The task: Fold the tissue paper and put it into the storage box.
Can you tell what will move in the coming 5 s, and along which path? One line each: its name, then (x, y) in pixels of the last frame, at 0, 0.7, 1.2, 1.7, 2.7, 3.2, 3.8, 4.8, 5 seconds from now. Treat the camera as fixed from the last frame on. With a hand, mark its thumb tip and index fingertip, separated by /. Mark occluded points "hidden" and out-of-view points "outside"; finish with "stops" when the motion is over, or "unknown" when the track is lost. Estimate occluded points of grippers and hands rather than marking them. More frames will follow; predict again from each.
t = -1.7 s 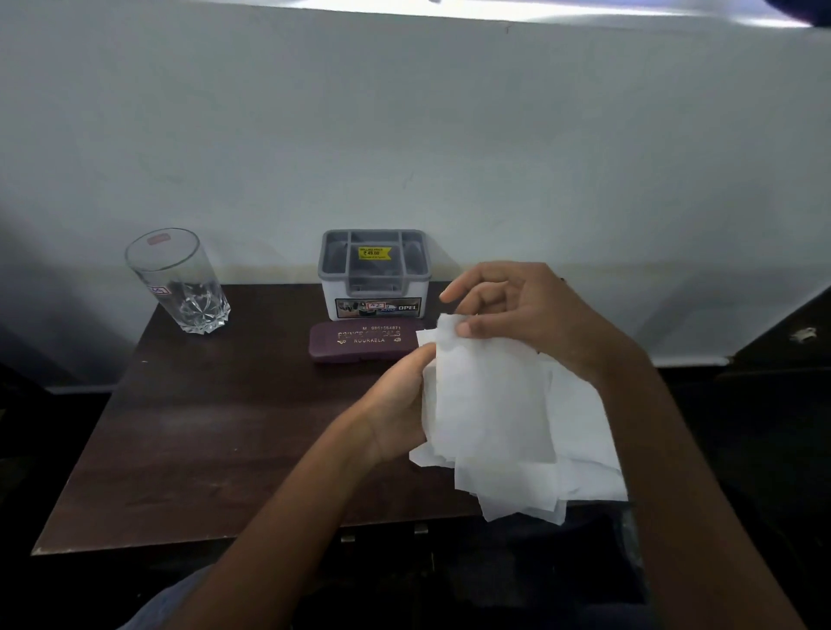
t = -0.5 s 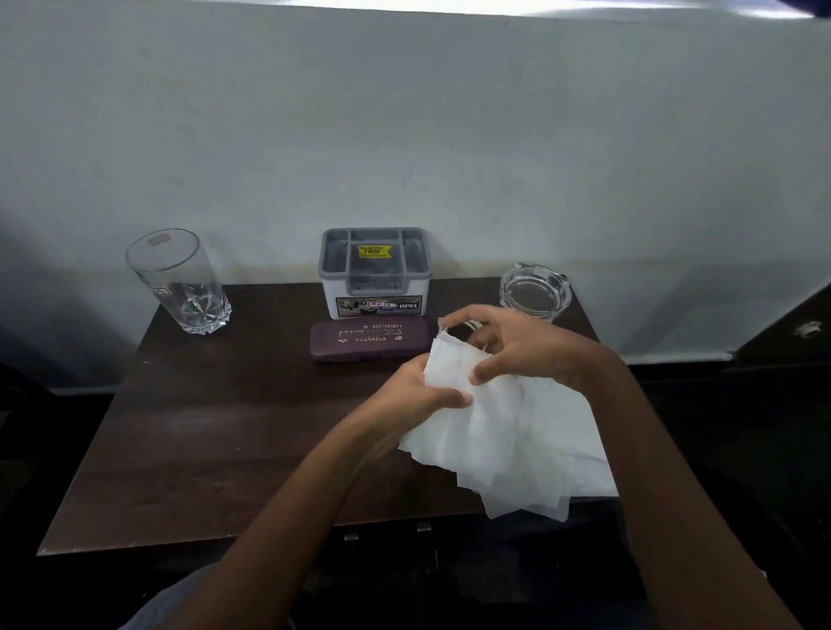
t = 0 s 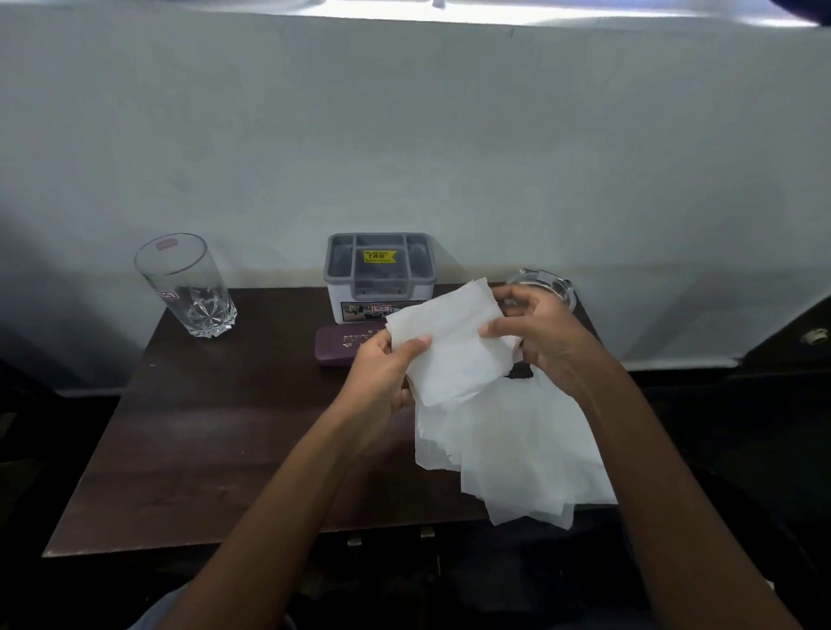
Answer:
white tissue paper bunch: (452, 342) (455, 339) (447, 339) (431, 320) (427, 252) stops
white tissue paper bunch: hidden hidden hidden hidden hidden (505, 434) (497, 425) (419, 346) (406, 342)
left hand: (429, 335)/(428, 323) (397, 303)/(435, 318) (432, 355)/(420, 325) (386, 335)/(377, 315) (376, 341)/(389, 327) (416, 352)/(434, 344) (430, 358)/(450, 350) (409, 324)/(417, 323) (383, 316)/(395, 314)
right hand: (479, 335)/(473, 300) (492, 318)/(485, 313) (494, 285)/(472, 293) (473, 315)/(475, 303) (458, 261)/(464, 249) (515, 393)/(509, 391) (487, 405)/(494, 394) (514, 340)/(505, 341) (498, 371)/(494, 360)

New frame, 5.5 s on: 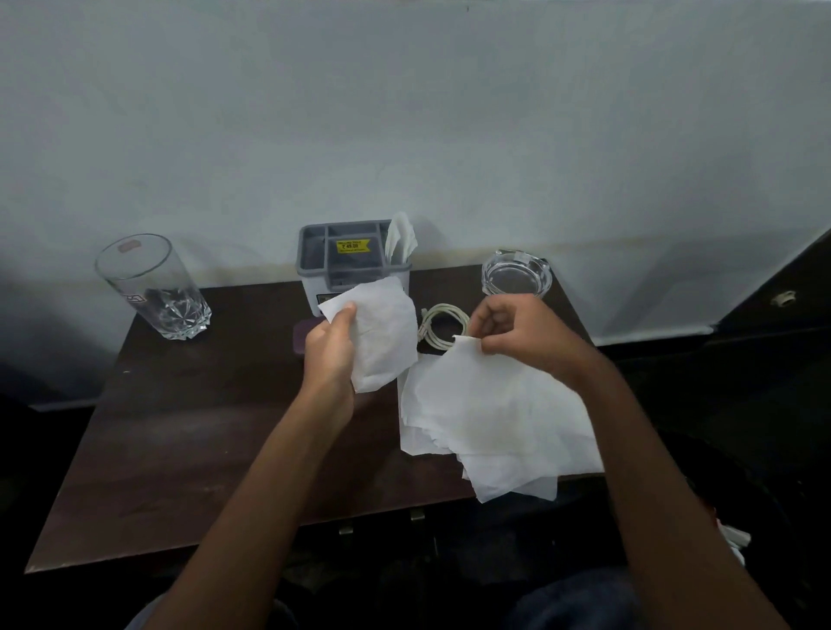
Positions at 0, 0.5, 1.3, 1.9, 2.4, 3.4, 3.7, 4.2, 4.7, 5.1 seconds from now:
white tissue paper bunch: (375, 331) (437, 390) (425, 374) (427, 373) (447, 343) (429, 344) (432, 346) (429, 351) (425, 353) (402, 342)
left hand: (353, 303)/(363, 305) (410, 318)/(446, 350) (421, 355)/(419, 350) (425, 352)/(423, 346) (417, 327)/(439, 331) (413, 319)/(433, 321) (410, 322)/(427, 324) (403, 326)/(416, 329) (401, 327)/(413, 330) (379, 315)/(390, 321)
right hand: (484, 350)/(470, 339) (440, 338)/(419, 312) (578, 350)/(567, 344) (564, 341)/(563, 339) (477, 291)/(484, 288) (465, 300)/(461, 299) (461, 312)/(458, 303) (571, 344)/(559, 339) (561, 290)/(558, 281) (509, 280)/(512, 269)

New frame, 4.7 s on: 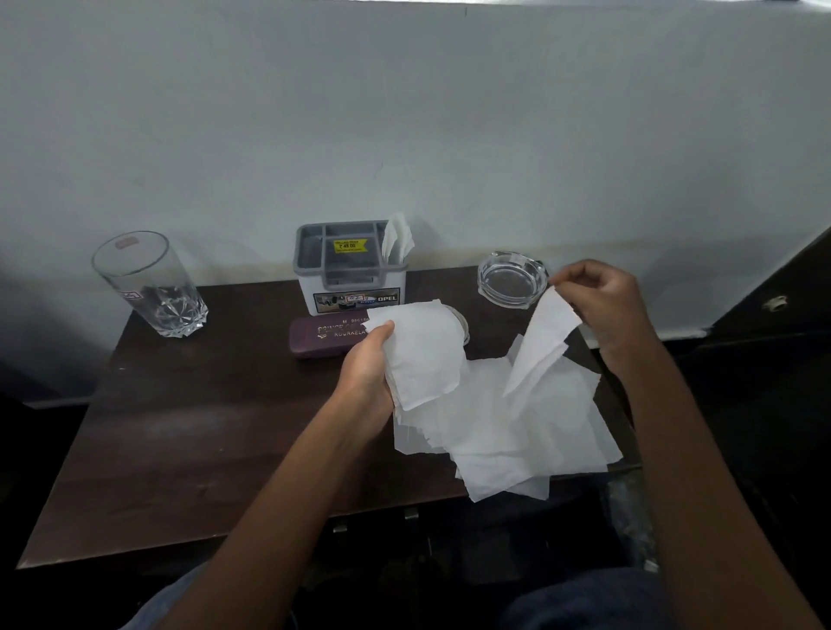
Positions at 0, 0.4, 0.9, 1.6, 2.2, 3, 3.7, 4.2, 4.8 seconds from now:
white tissue paper bunch: (421, 352) (398, 341) (396, 327) (435, 338) (436, 341) (455, 369) (426, 303) (429, 321) (408, 324)
left hand: (397, 326)/(409, 329) (375, 314)/(386, 320) (372, 303)/(386, 304) (391, 303)/(432, 302) (428, 331)/(441, 325) (444, 335)/(460, 321) (403, 324)/(390, 295) (378, 312)/(401, 308) (384, 323)/(373, 297)
right hand: (556, 291)/(552, 282) (504, 280)/(507, 270) (508, 241)/(505, 219) (467, 282)/(460, 261) (459, 292)/(448, 273) (461, 359)/(436, 304) (457, 298)/(458, 265) (470, 297)/(464, 292) (437, 314)/(439, 297)

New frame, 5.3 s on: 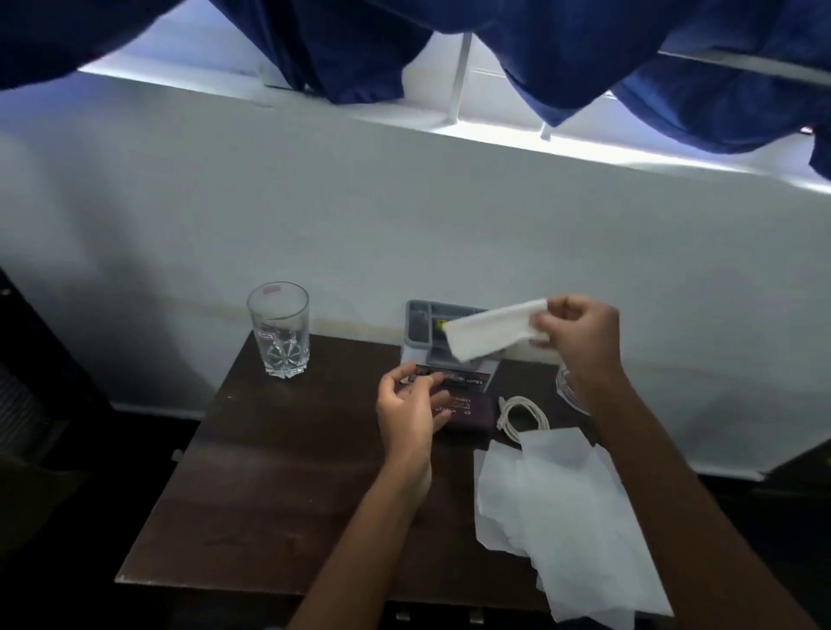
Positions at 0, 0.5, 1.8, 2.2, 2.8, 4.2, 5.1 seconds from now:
white tissue paper bunch: (496, 329) (454, 294) (471, 307) stops
white tissue paper bunch: hidden hidden (548, 480) (565, 450) (552, 477) (509, 431) (520, 417)
left hand: (425, 375)/(419, 363) (408, 380)/(418, 367) (501, 420)/(521, 416) (543, 411)/(538, 394) (563, 480)/(563, 476) (512, 411)/(515, 414) (479, 377)/(536, 384)
right hand: (532, 320)/(537, 306) (470, 270)/(455, 264) (579, 446)/(573, 425) (595, 425)/(583, 418) (562, 441)/(546, 384) (629, 384)/(647, 377) (551, 392)/(566, 390)

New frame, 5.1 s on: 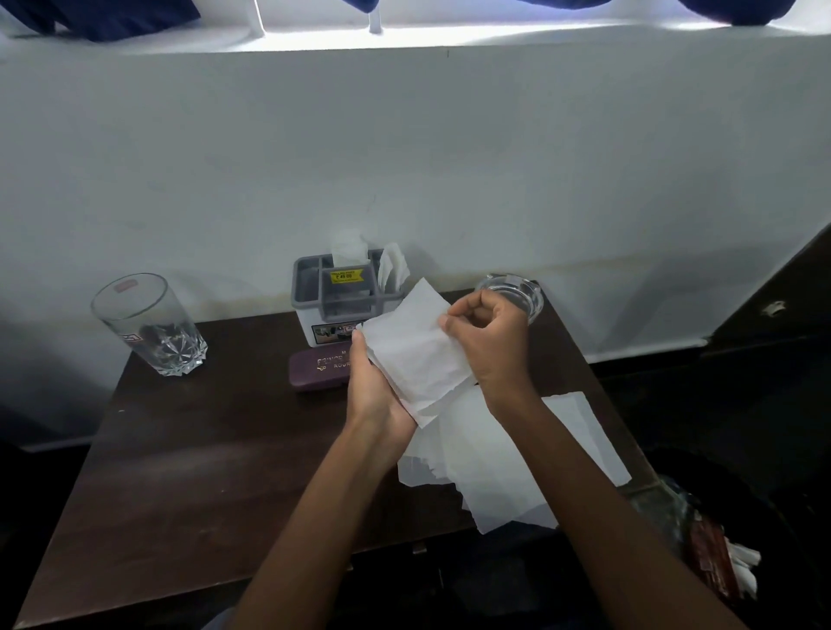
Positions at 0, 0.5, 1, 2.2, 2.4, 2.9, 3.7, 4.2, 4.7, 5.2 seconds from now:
white tissue paper bunch: (415, 353) (412, 351) (381, 358) (441, 376) (441, 375) (354, 354) (350, 355) (346, 354) (340, 353) (406, 350)
left hand: (362, 324)/(423, 316) (393, 340)/(417, 337) (359, 338)/(367, 340) (388, 329)/(438, 332) (394, 324)/(447, 336) (334, 336)/(344, 337) (324, 341)/(330, 337) (320, 340)/(328, 336) (314, 337)/(323, 333) (382, 333)/(407, 328)
right hand: (443, 319)/(450, 314) (446, 326)/(449, 323) (493, 397)/(489, 389) (456, 327)/(457, 322) (455, 327)/(457, 322) (479, 349)/(470, 353) (469, 376)/(470, 367) (431, 387)/(426, 374) (441, 381)/(438, 376) (423, 319)/(435, 298)

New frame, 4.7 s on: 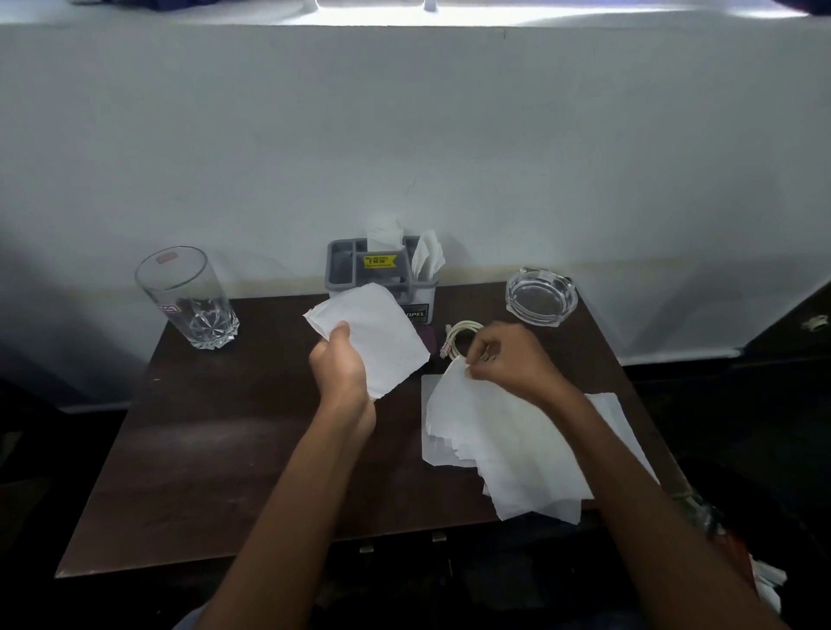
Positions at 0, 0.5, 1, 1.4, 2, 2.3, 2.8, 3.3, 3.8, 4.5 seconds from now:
white tissue paper bunch: (371, 338) (441, 339) (442, 347) (454, 363) (481, 400) (477, 341) (473, 345) (466, 340) (434, 343) (371, 262)
left hand: (348, 320)/(357, 317) (417, 320)/(441, 316) (394, 302)/(456, 308) (446, 339)/(454, 344) (471, 362)/(484, 381) (454, 349)/(455, 338) (426, 344)/(451, 329) (435, 344)/(425, 319) (386, 345)/(384, 319) (340, 333)/(347, 316)
right hand: (471, 373)/(469, 367) (461, 308)/(476, 287) (472, 316)/(473, 295) (502, 310)/(501, 274) (493, 371)/(470, 332) (497, 335)/(495, 298) (506, 321)/(504, 320) (519, 301)/(497, 295) (473, 345)/(470, 327) (388, 236)/(360, 227)

